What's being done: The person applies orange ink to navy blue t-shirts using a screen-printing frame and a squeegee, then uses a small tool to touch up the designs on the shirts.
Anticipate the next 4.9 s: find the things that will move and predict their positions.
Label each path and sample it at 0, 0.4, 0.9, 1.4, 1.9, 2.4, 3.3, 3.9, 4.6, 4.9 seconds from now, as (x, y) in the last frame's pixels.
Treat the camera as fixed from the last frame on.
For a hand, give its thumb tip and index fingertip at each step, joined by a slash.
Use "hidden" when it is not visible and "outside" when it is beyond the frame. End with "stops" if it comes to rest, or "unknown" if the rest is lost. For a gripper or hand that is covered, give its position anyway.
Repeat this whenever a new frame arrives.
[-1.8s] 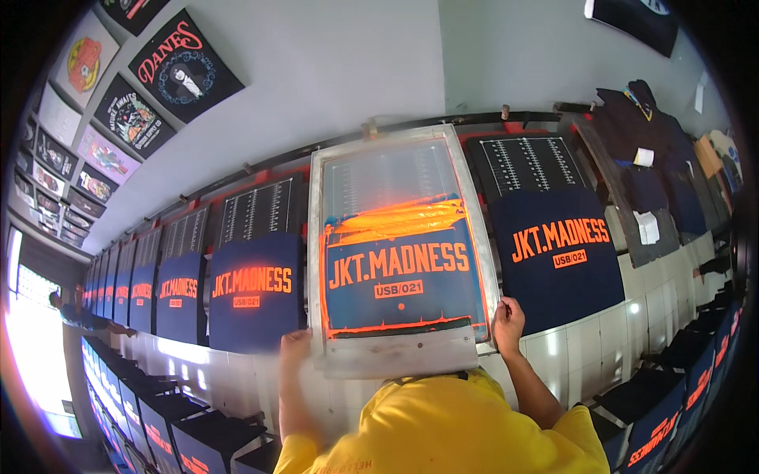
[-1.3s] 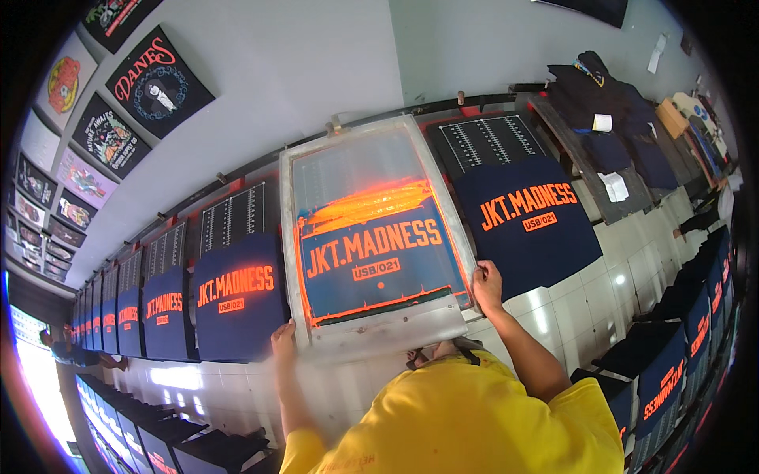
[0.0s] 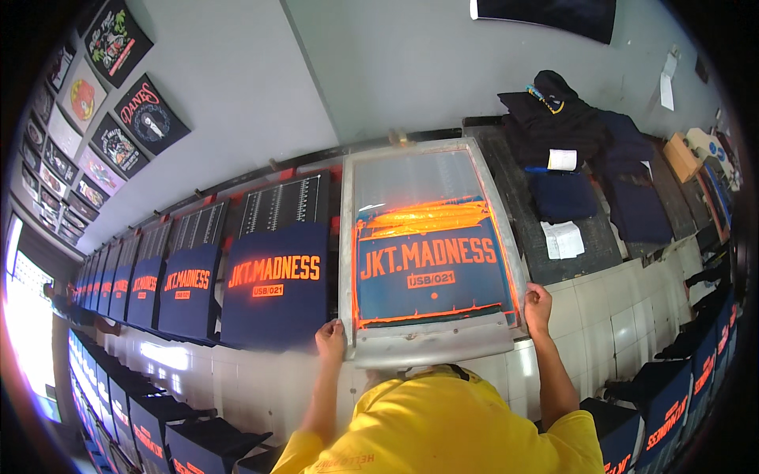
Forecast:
metal-handled squeegee: (435, 341) (434, 334) (433, 335) (430, 338) (432, 337) (432, 335) (423, 243) (415, 218) (437, 313) (435, 239)
left hand: (339, 321)/(340, 324) (339, 316)/(340, 319) (337, 317)/(339, 323) (338, 316)/(336, 321) (340, 313)/(339, 322) (390, 365)/(400, 370) (432, 349)/(439, 365) (435, 351)/(437, 365) stops
right hand: (528, 292)/(526, 286) (527, 285)/(525, 279) (526, 288)/(523, 281) (522, 285)/(520, 280) (524, 280)/(523, 270) (473, 351)/(459, 331) (444, 250)/(443, 235) (433, 223)/(431, 212) (460, 314)/(457, 298) (455, 244)/(456, 232)

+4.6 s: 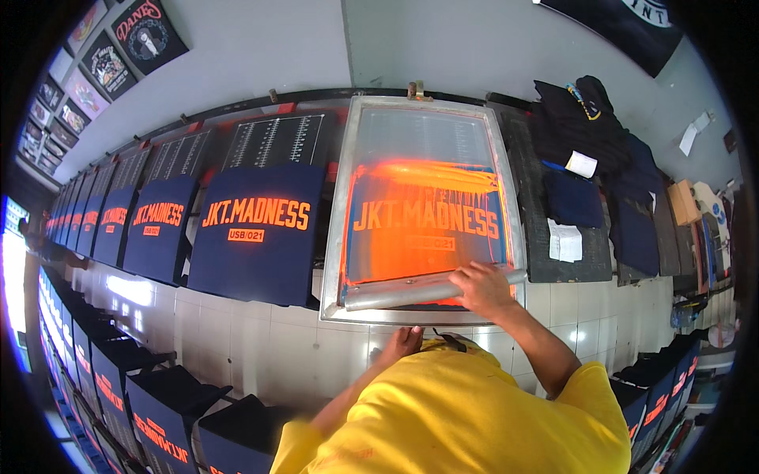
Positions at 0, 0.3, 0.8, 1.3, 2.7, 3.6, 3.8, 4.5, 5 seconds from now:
metal-handled squeegee: (433, 289) (445, 209) (443, 205) (433, 301) (432, 305) (435, 308) (433, 302) (435, 298) (435, 307)
left hand: (421, 329)/(416, 342) (419, 325)/(418, 337) (416, 330)/(416, 337) (416, 325)/(413, 337) (322, 281)/(321, 278) (368, 330)/(376, 305) (363, 307)/(374, 288) (361, 296)/(371, 285) (360, 309)/(372, 294)
right hand: (456, 295)/(457, 277) (465, 220)/(469, 208) (462, 215)/(462, 205) (455, 321)/(458, 304) (516, 281)/(516, 273) (492, 335)/(491, 305) (499, 315)/(493, 288) (496, 313)/(497, 301) (500, 318)/(498, 306)

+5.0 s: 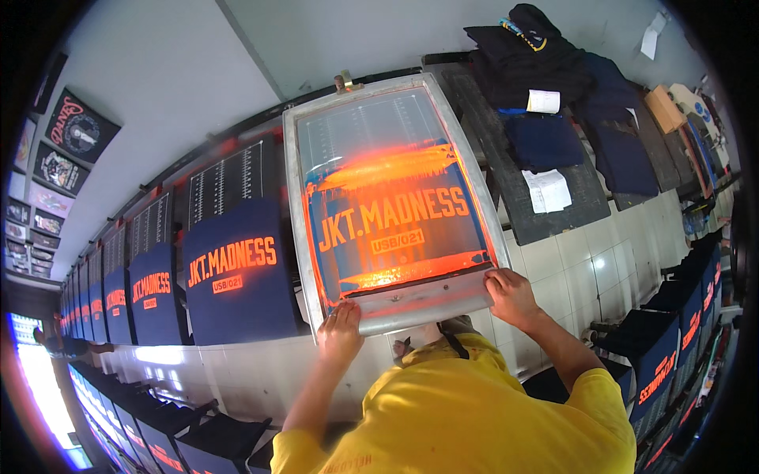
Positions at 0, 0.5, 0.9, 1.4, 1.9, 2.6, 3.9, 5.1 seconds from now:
metal-handled squeegee: (422, 302) (401, 208) (387, 181) (406, 292) (392, 250) (372, 169) (414, 308) (414, 308)
left hand: (349, 325)/(355, 308) (333, 240)/(338, 222) (318, 208)/(323, 196) (331, 317)/(339, 306) (324, 277)/(329, 261) (298, 193)/(303, 188) (347, 339)/(340, 313) (306, 279)/(312, 277)
right hand: (495, 292)/(490, 282) (469, 199)/(466, 189) (457, 164)/(454, 157) (483, 279)/(477, 269) (467, 242)/(461, 231) (448, 154)/(442, 147) (472, 306)/(480, 280) (493, 241)/(487, 249)

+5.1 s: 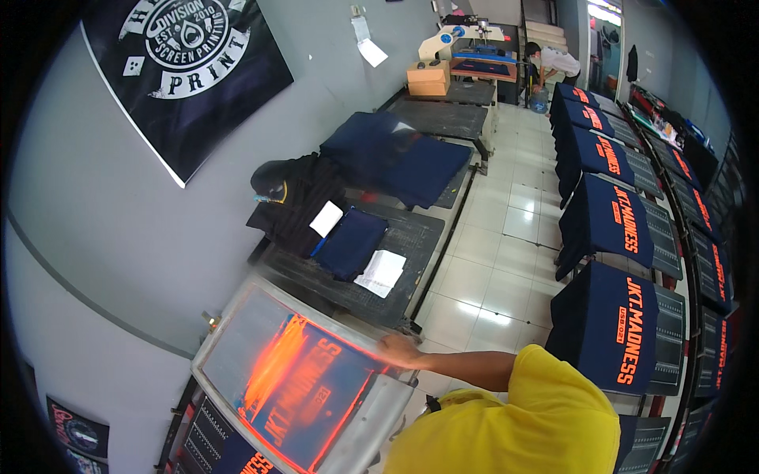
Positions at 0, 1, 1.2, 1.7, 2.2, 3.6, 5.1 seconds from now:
aluminium screen-printing frame: (296, 379) (445, 216) (497, 192) (571, 161) (585, 122) (577, 77) (589, 85)
metal-handled squeegee: (370, 429) (474, 324) (506, 284) (551, 223) (560, 161) (558, 91) (564, 82)
left hand: (289, 463)/(293, 459) (339, 313)/(350, 317) (400, 249)/(406, 252) (496, 167)/(496, 173) (532, 119)/(531, 125) (546, 71)/(545, 76) (565, 73)/(565, 76)
right hand: (378, 343)/(383, 349) (554, 260)/(546, 262) (586, 252)/(581, 253) (626, 244)/(621, 245) (625, 199)/(618, 198) (597, 110)/(594, 112) (580, 91)/(580, 94)

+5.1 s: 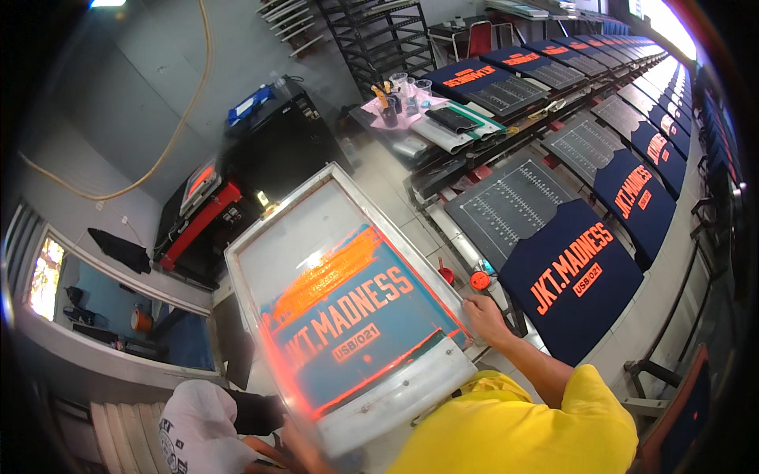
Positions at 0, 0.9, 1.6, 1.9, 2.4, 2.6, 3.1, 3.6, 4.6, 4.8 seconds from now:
aluminium screen-printing frame: (339, 301) (286, 153) (312, 82) (334, 60) (363, 44) (374, 44) (406, 39) (451, 49) (458, 79) (460, 84)
metal-handled squeegee: (397, 397) (282, 231) (289, 136) (304, 106) (331, 80) (340, 75) (373, 63) (411, 65) (428, 82) (431, 87)
left hand: (281, 415)/(296, 413) (204, 230)/(221, 236) (252, 118)/(258, 126) (279, 85)/(284, 92) (325, 59)/(329, 67) (342, 55)/(341, 61) (382, 41)/(383, 47) (432, 52)/(434, 54) (466, 70)/(468, 75) (470, 76)/(470, 80)
right hand: (465, 302)/(463, 305) (338, 181)/(345, 182) (338, 121)/(347, 121) (347, 104)/(356, 104) (358, 81)/(367, 84) (364, 79)/(372, 83) (388, 73)/(394, 79) (416, 74)/(421, 79) (397, 101)/(399, 107) (399, 104)/(400, 110)

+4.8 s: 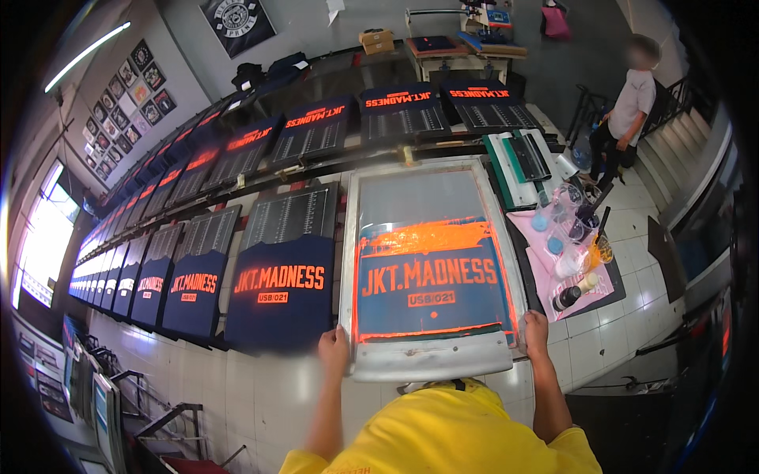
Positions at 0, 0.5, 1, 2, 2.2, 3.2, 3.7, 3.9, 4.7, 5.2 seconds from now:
aluminium screen-printing frame: (428, 262) (427, 254) (429, 250) (429, 252) (430, 254) (428, 252) (424, 255) (424, 255) (422, 250) (417, 249)
metal-handled squeegee: (433, 355) (433, 345) (436, 344) (433, 349) (434, 348) (434, 347) (431, 343) (432, 330) (429, 225) (440, 233)
left hand: (341, 327)/(340, 333) (342, 316)/(342, 329) (343, 314)/(343, 322) (342, 320)/(339, 331) (343, 319)/(340, 328) (342, 328)/(342, 328) (400, 381)/(406, 389) (423, 364)/(433, 370) (427, 359)/(438, 371) (432, 359)/(433, 373)
right hand: (527, 315)/(524, 313) (525, 303)/(522, 305) (527, 301)/(527, 299) (523, 302)/(522, 305) (524, 300)/(523, 296) (522, 292)/(522, 288) (465, 360)/(455, 342) (462, 338)/(453, 325) (452, 243)/(458, 234) (463, 258)/(468, 245)

